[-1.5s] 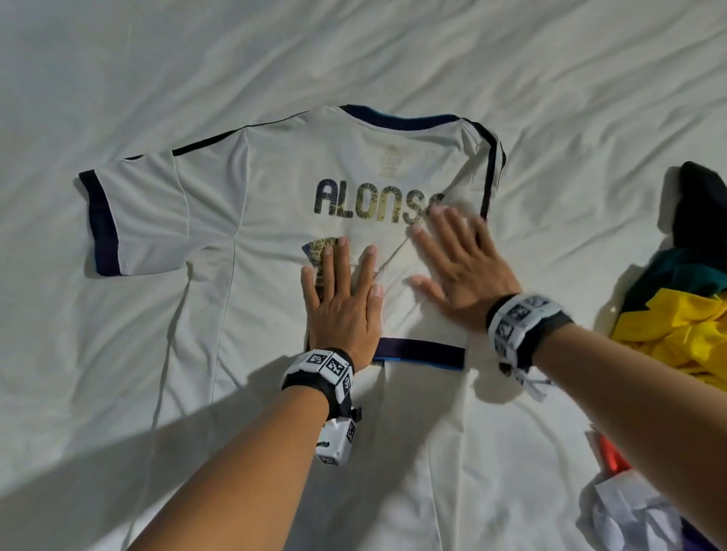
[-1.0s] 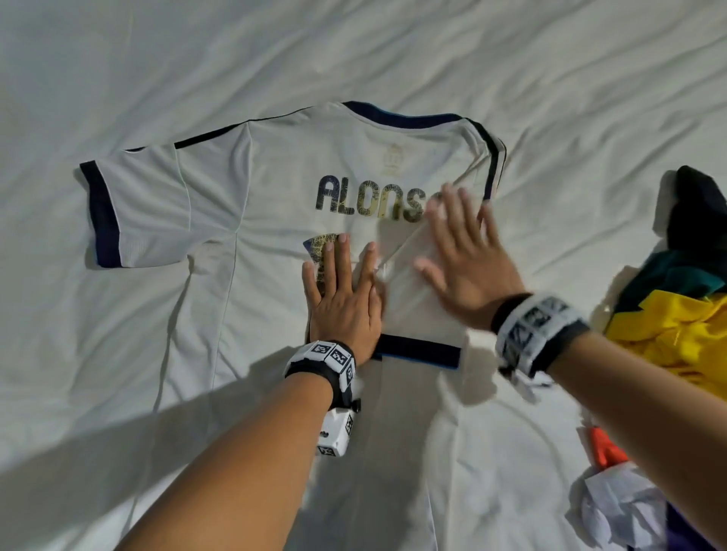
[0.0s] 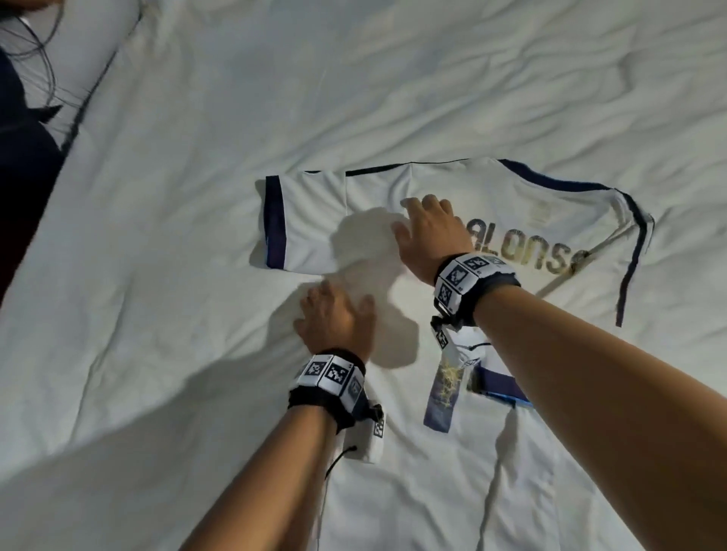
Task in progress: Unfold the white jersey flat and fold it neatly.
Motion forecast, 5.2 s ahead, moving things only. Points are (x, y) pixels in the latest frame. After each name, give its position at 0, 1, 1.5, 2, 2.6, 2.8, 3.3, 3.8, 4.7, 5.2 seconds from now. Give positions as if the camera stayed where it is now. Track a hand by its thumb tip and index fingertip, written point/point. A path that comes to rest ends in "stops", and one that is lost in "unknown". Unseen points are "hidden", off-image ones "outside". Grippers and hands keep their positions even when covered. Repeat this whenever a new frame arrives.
white jersey with navy trim: (460, 341) (509, 362) (506, 394) (503, 433) (499, 429) (498, 429) (499, 436) (501, 430) (493, 406) (498, 362)
left hand: (367, 296)/(333, 292) (490, 344)/(480, 342) (443, 411)/(433, 390) (359, 546)/(352, 511) outside outside outside outside/(408, 488) (400, 336)/(396, 336) (397, 239)/(405, 207)
right hand: (397, 221)/(405, 205) (515, 220)/(506, 215) (462, 382)/(461, 369) (443, 429)/(445, 441) (451, 451)/(490, 417) (428, 473)/(457, 446) (452, 488)/(465, 475) (475, 515)/(493, 461) (432, 370)/(442, 351) (408, 312)/(407, 308)

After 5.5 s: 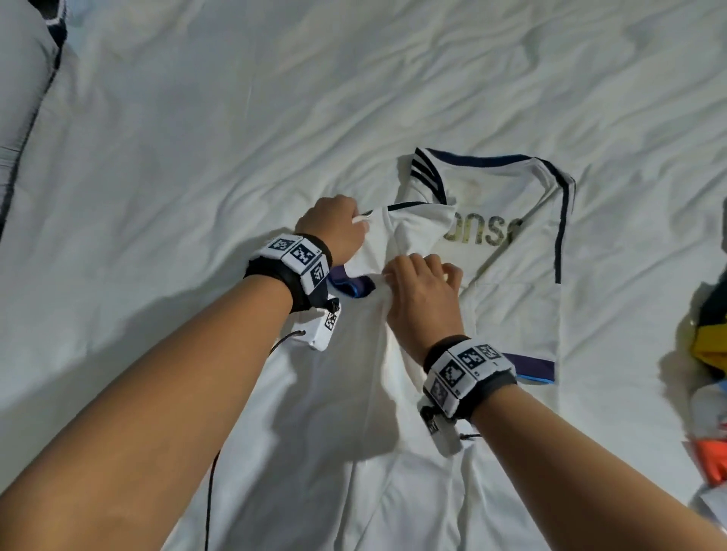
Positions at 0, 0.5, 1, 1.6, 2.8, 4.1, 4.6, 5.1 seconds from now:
white jersey with navy trim: (454, 347) (478, 357) (477, 356) (470, 350) (466, 362) (463, 360) (460, 383) (468, 410)
left hand: (366, 220)/(355, 225) (408, 293)/(407, 304) (396, 289)/(399, 275) (367, 248)/(371, 253) (386, 237)/(382, 256) (369, 331)/(360, 341) (392, 347)/(379, 303) outside
right hand: (402, 286)/(391, 278) (528, 329)/(512, 314) (464, 340)/(471, 294) (445, 338)/(474, 296) (492, 347)/(492, 320) (437, 336)/(464, 298) (463, 379)/(479, 338) outside

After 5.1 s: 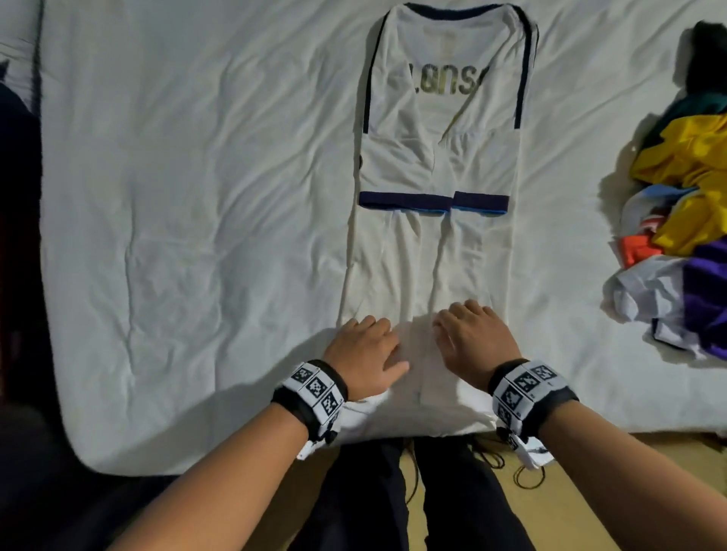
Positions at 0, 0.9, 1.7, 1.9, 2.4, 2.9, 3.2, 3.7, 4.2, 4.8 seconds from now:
white jersey with navy trim: (434, 216) (434, 188) (438, 142) (439, 139) (442, 136) stops
left hand: (407, 364)/(387, 349) (375, 294)/(381, 293) (389, 100)/(396, 94) (386, 110)/(372, 88) (377, 102)/(372, 83) (432, 158)/(432, 119) (393, 135)/(375, 106) (414, 196)/(404, 164) (396, 205)/(380, 171) (375, 223)/(386, 201)
right hand: (442, 331)/(447, 334) (464, 314)/(464, 313) (500, 117)/(496, 113) (481, 133)/(513, 105) (516, 112)/(518, 132) (441, 163)/(449, 129) (471, 156)/(500, 130) (448, 206)/(471, 174) (488, 213)/(503, 179) (496, 249)/(490, 223)

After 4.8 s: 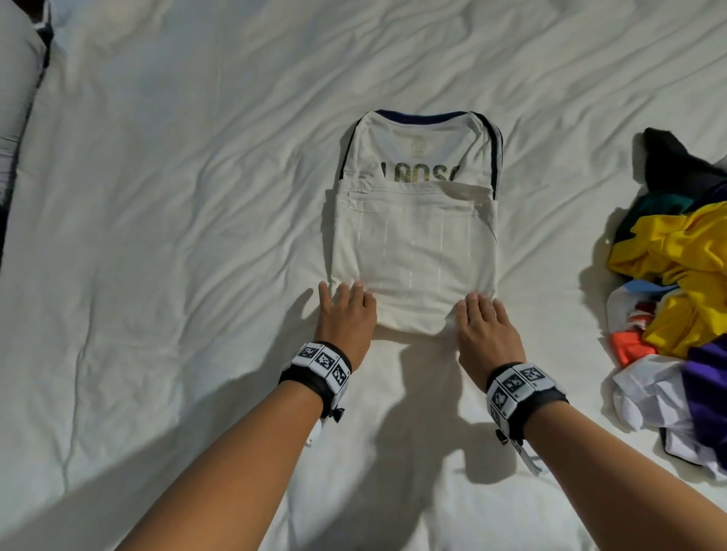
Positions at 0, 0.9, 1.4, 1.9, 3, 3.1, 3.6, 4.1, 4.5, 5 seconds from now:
white jersey with navy trim: (416, 227) (421, 272) (417, 250) (419, 243) (418, 247) (416, 244) (417, 250) (416, 247) (420, 239) (481, 164)
left hand: (353, 321)/(363, 296) (350, 251)/(354, 253) (351, 192)/(352, 192) (347, 236)/(342, 246) (369, 236)/(349, 200) (402, 249)/(389, 211) (365, 259)/(344, 234) (500, 256)/(466, 262) (498, 256)/(478, 245) (453, 167)/(458, 175)
right hand: (482, 346)/(474, 316) (490, 254)/(493, 265) (486, 193)/(492, 208) (492, 201)/(494, 206) (445, 237)/(470, 207) (420, 257)/(434, 222) (446, 269)/(462, 237) (475, 284)/(498, 280) (475, 279)/(487, 289) (480, 213)/(476, 191)

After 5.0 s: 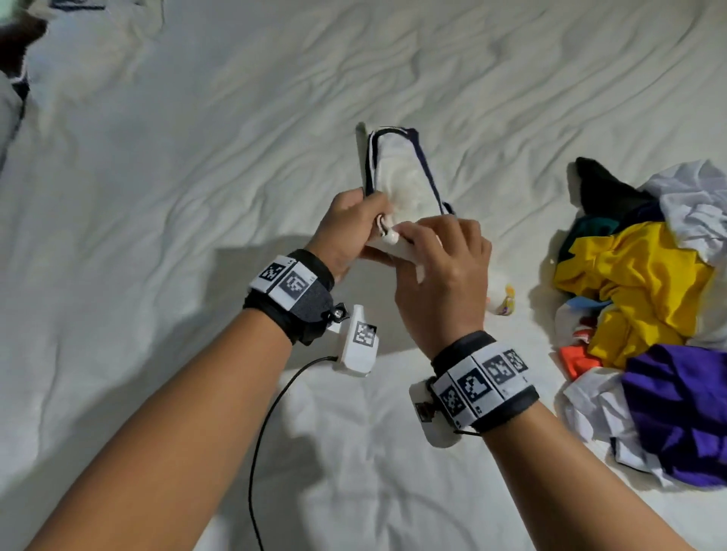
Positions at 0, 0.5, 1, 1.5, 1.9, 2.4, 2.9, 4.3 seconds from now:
white jersey with navy trim: (409, 204) (373, 336) (357, 345) (353, 341) (353, 341) (355, 338) (354, 342) (142, 411)
left hand: (388, 207)/(391, 215) (293, 366)/(293, 363) (282, 330)/(266, 340) (265, 323)/(266, 335) (281, 336)/(259, 319) (315, 330)/(280, 305) (330, 361)/(292, 336) (36, 442)/(18, 430)
right hand: (410, 249)/(404, 229) (307, 397)/(297, 384) (414, 315)/(431, 301) (410, 290)/(412, 298) (400, 300)/(424, 278) (381, 322)/(412, 283) (373, 353)/(395, 314) (193, 400)/(182, 374)

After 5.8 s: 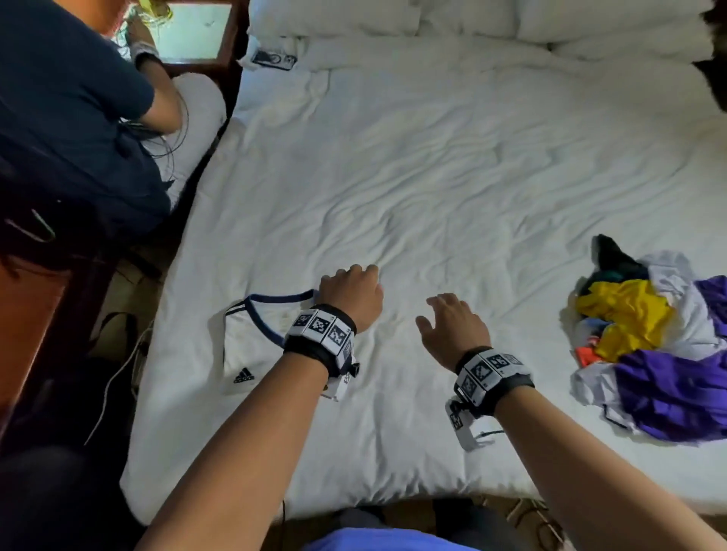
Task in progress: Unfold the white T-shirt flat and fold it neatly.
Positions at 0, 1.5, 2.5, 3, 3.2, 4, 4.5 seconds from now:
white T-shirt with colorful print: (684, 309) outside outside outside outside outside outside
left hand: (377, 284)/(371, 280) (714, 303)/(720, 302) outside (669, 215)/(639, 220) (700, 236)/(676, 236) (682, 251)/(684, 258) (714, 249)/(679, 265)
right hand: (423, 317)/(429, 301) (725, 301)/outside outside (663, 264)/(654, 270) (689, 242)/(665, 249) (686, 272)/(684, 277) (699, 276)/(698, 273)

